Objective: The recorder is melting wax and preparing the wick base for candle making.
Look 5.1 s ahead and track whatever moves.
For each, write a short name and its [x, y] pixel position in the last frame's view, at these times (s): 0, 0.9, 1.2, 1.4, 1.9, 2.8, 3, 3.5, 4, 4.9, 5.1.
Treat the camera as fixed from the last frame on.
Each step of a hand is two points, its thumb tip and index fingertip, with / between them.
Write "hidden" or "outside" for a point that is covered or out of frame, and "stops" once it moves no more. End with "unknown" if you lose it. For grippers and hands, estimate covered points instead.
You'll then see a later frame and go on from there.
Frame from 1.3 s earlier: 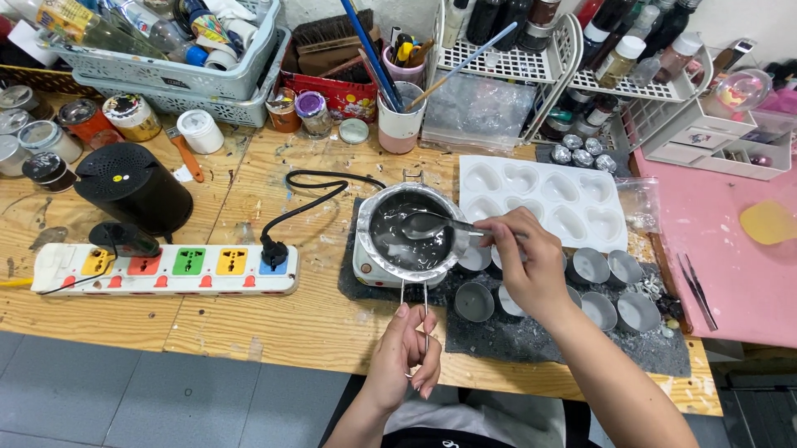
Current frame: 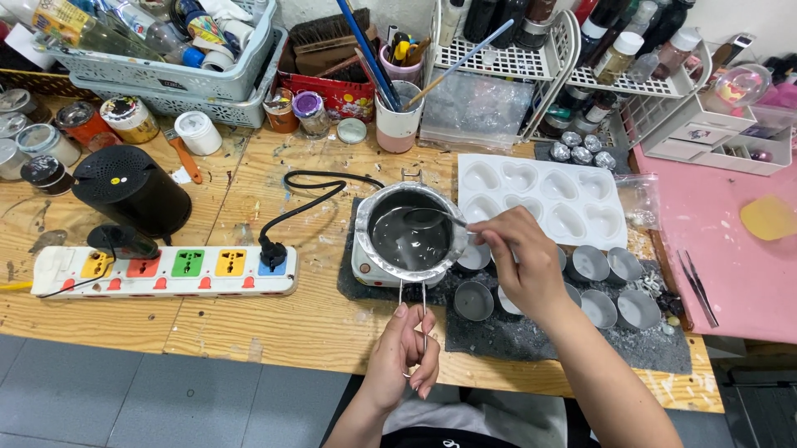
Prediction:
metal spoon: [453, 220] [453, 238] [451, 241] [448, 242] [463, 225] [446, 224] [458, 236] [452, 248] [447, 241] [444, 245] [441, 245]
left hand: [397, 303]/[427, 332] [396, 302]/[426, 331] [396, 303]/[426, 331] [397, 303]/[426, 333] [397, 303]/[425, 333] [397, 301]/[426, 331] [396, 303]/[425, 333] [394, 301]/[422, 333] [388, 300]/[410, 334] stops
right hand: [485, 231]/[474, 226] [480, 258]/[472, 249] [475, 244]/[463, 237] [479, 235]/[463, 233] [491, 229]/[481, 221] [489, 216]/[475, 216] [480, 239]/[473, 235] [475, 238]/[462, 238] [494, 226]/[475, 231] [474, 240]/[458, 239] [481, 240]/[464, 240]

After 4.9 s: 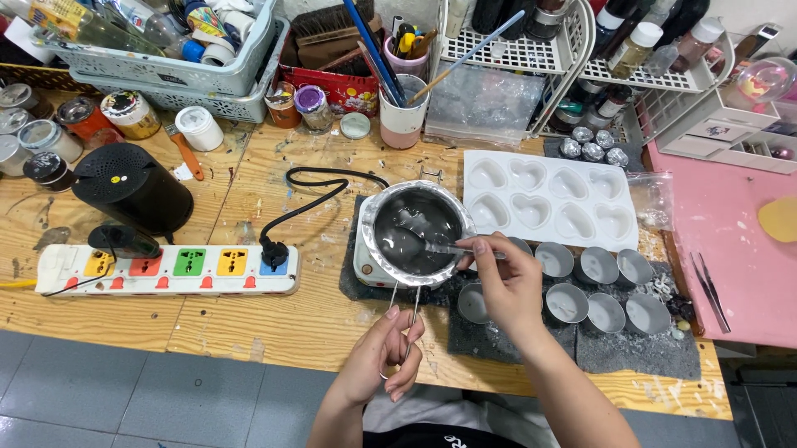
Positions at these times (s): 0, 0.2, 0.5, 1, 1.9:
metal spoon: [446, 249] [443, 249] [440, 255] [427, 270] [458, 257]
left hand: [387, 304]/[409, 341] [388, 305]/[408, 341] [388, 305]/[408, 341] [388, 306]/[410, 342] [407, 311]/[428, 338]
right hand: [477, 245]/[461, 243] [485, 245]/[467, 244] [482, 260]/[468, 257] [452, 309]/[446, 299] [513, 258]/[492, 258]

